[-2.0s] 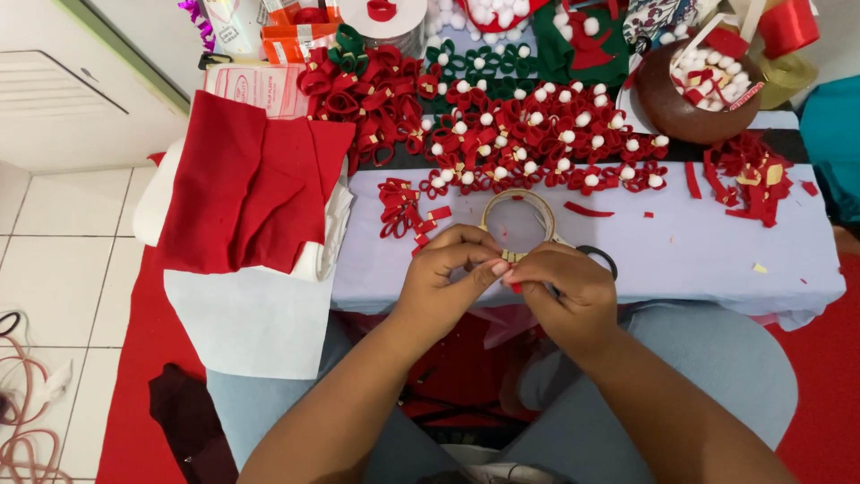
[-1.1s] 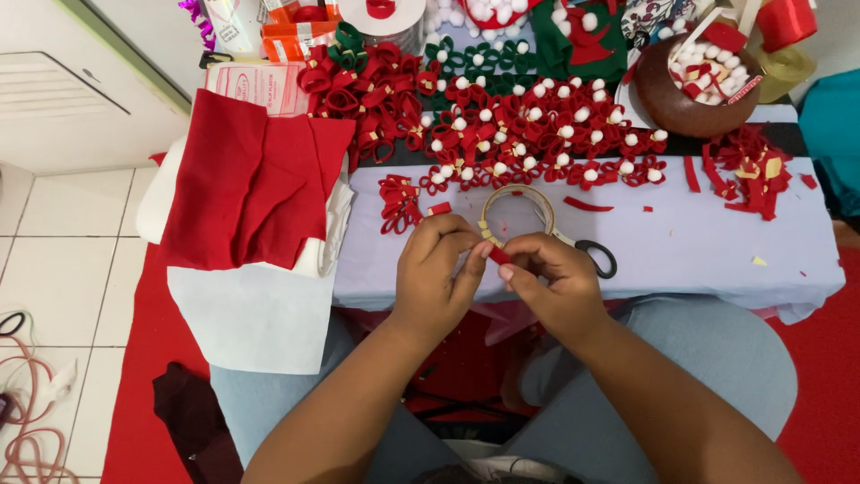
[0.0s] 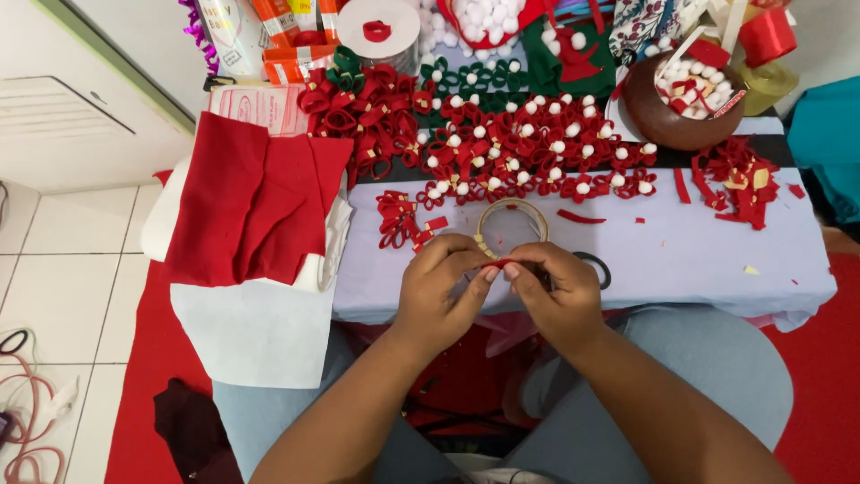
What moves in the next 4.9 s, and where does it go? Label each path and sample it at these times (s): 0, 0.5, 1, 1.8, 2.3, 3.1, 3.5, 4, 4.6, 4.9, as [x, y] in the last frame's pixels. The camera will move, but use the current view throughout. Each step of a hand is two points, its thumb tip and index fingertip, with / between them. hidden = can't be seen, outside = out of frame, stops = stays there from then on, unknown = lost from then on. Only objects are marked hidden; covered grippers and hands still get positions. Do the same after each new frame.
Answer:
small red felt strip: [494, 265] [498, 262] [495, 262] [473, 247] [477, 254] [490, 276] [487, 278] [484, 273] [493, 256] [490, 251]
left hand: [496, 262]/[493, 262] [495, 260]/[494, 261] [497, 261]/[496, 252] [472, 249]/[472, 250] [473, 252]/[477, 253] [482, 278]/[492, 278] [482, 277]/[488, 278] [480, 268]/[486, 266] [491, 260]/[495, 252] [487, 254]/[489, 244]
right hand: [513, 258]/[504, 263] [510, 259]/[504, 257] [507, 253]/[506, 255] [546, 264]/[542, 247] [526, 255]/[529, 247] [502, 264]/[496, 267] [505, 265]/[492, 268] [509, 257]/[493, 263] [501, 255]/[498, 247] [504, 248]/[501, 240]

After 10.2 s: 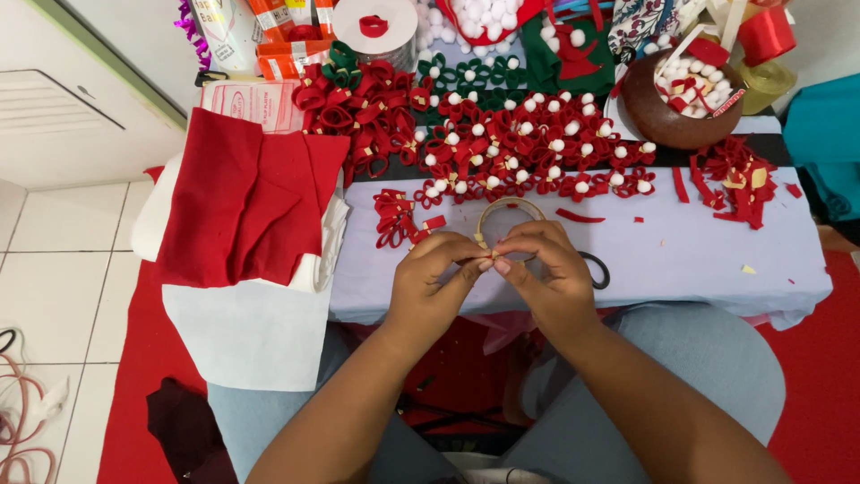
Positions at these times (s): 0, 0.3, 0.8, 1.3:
small red felt strip: [489, 255] [490, 260] [489, 267] [494, 273]
left hand: [489, 256]/[489, 251] [490, 261]/[492, 251] [492, 263]/[493, 261] [494, 273]/[499, 270]
right hand: [498, 256]/[496, 251] [499, 258]/[499, 256] [502, 258]/[499, 265] [507, 264]/[506, 272]

